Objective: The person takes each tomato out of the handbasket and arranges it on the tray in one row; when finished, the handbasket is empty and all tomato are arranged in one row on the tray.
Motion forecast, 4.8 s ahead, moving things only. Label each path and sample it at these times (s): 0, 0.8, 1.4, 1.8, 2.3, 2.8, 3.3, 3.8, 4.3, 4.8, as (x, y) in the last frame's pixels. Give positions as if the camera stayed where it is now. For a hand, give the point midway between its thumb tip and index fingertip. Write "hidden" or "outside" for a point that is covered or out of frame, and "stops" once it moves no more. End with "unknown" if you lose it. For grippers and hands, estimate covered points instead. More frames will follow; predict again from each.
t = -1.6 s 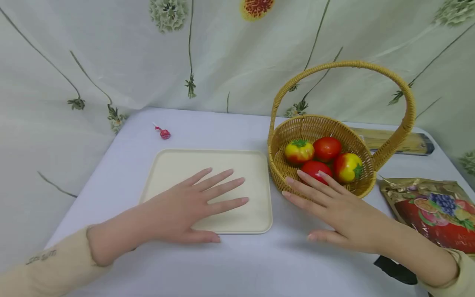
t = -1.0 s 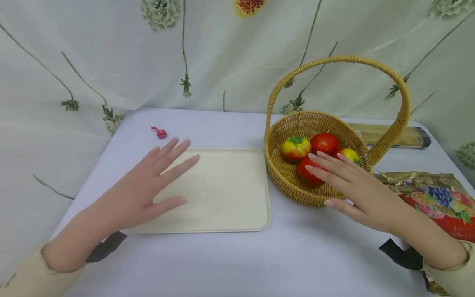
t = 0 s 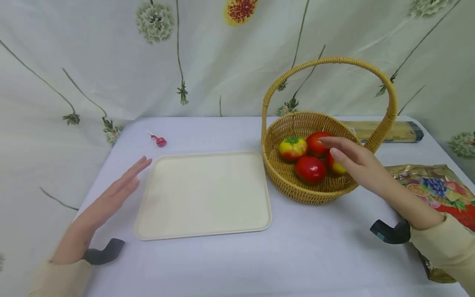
left hand: (137, 171) (144, 182) stops
right hand: (316, 146) (313, 147) (309, 151) (306, 154) (305, 155) (302, 156) (299, 159) (297, 164) stops

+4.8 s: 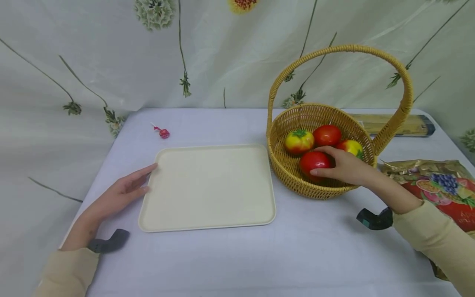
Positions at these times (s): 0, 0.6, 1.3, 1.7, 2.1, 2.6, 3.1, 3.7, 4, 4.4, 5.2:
red tomato: (315, 164) (318, 159) (307, 152) (279, 149) (233, 151) (179, 162) (173, 174) (168, 181) (166, 182) stops
right hand: (302, 161) (306, 154) (295, 148) (268, 145) (223, 146) (170, 157) (162, 171) (158, 177) stops

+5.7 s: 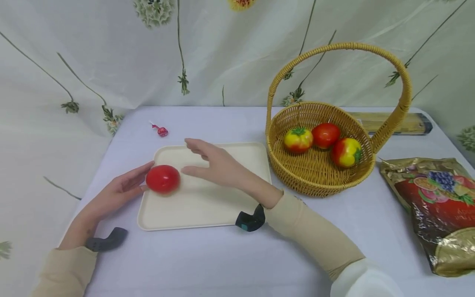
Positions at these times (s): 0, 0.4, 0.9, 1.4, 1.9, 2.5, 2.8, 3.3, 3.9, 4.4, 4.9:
right hand: (175, 155) (257, 121) (337, 117) (346, 125) (342, 129) (336, 131) (334, 132) (331, 134) (329, 135) unknown

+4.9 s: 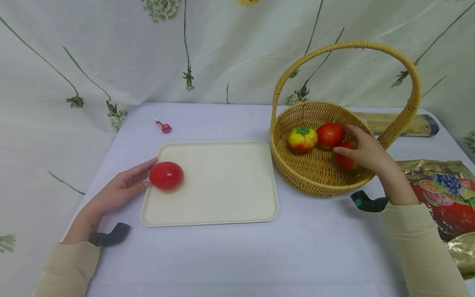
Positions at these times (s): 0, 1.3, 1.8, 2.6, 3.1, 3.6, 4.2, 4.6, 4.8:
red and yellow tomato: (347, 156) (347, 157) (351, 152) (329, 141) (299, 139) (258, 143) (219, 155) (208, 165) (204, 169)
right hand: (329, 137) (328, 137) (333, 132) (310, 123) (279, 122) (237, 129) (197, 143) (187, 156) (183, 159)

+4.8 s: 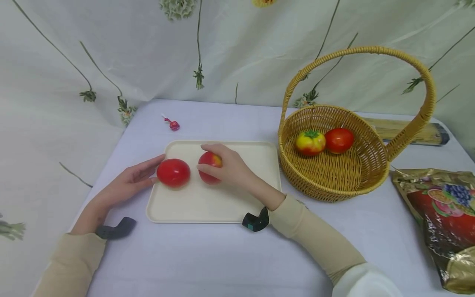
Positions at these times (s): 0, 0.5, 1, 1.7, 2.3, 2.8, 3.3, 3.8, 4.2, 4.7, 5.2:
right hand: (192, 157) (187, 159) (196, 153) (194, 156) (196, 153) (216, 144) (280, 126) (319, 114) (318, 121) (313, 121) (306, 113)

